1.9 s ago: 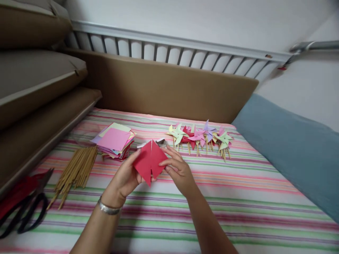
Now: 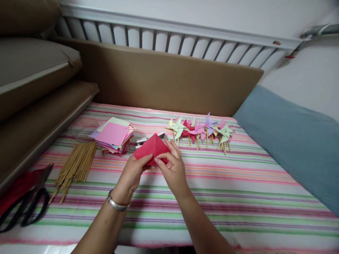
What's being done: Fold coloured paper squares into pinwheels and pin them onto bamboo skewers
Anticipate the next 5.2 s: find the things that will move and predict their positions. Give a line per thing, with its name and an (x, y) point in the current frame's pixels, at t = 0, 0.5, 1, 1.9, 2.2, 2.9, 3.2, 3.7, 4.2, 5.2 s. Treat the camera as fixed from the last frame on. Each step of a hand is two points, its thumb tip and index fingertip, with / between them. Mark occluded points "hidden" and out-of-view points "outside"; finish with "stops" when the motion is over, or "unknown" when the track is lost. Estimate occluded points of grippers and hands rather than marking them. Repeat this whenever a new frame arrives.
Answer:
red paper square: (153, 151) (157, 153) (154, 155) (155, 162) (157, 160) (139, 153) (140, 153) (146, 155) (152, 158) (160, 173)
left hand: (155, 154)/(156, 149) (158, 156)/(159, 155) (155, 157)/(156, 152) (156, 163)/(158, 161) (158, 160)/(158, 158) (141, 151)/(140, 151) (141, 152)/(140, 152) (149, 155)/(147, 155) (154, 161)/(154, 159) (159, 176)/(158, 176)
right hand: (158, 158)/(156, 159) (161, 155)/(160, 157) (159, 156)/(157, 156) (158, 162)/(156, 160) (157, 160)/(156, 157) (155, 164)/(147, 162) (156, 164)/(147, 162) (153, 164)/(150, 165) (155, 161)/(155, 163) (160, 172)/(157, 150)

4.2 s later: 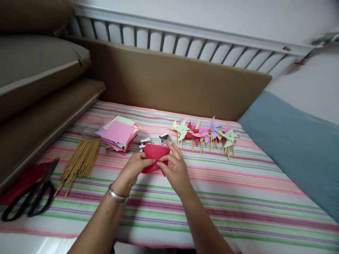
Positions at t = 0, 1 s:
red paper square: (156, 158) (164, 174)
left hand: (159, 161)/(158, 160) (162, 176)/(162, 177)
right hand: (160, 162)/(159, 163) (164, 172)/(161, 151)

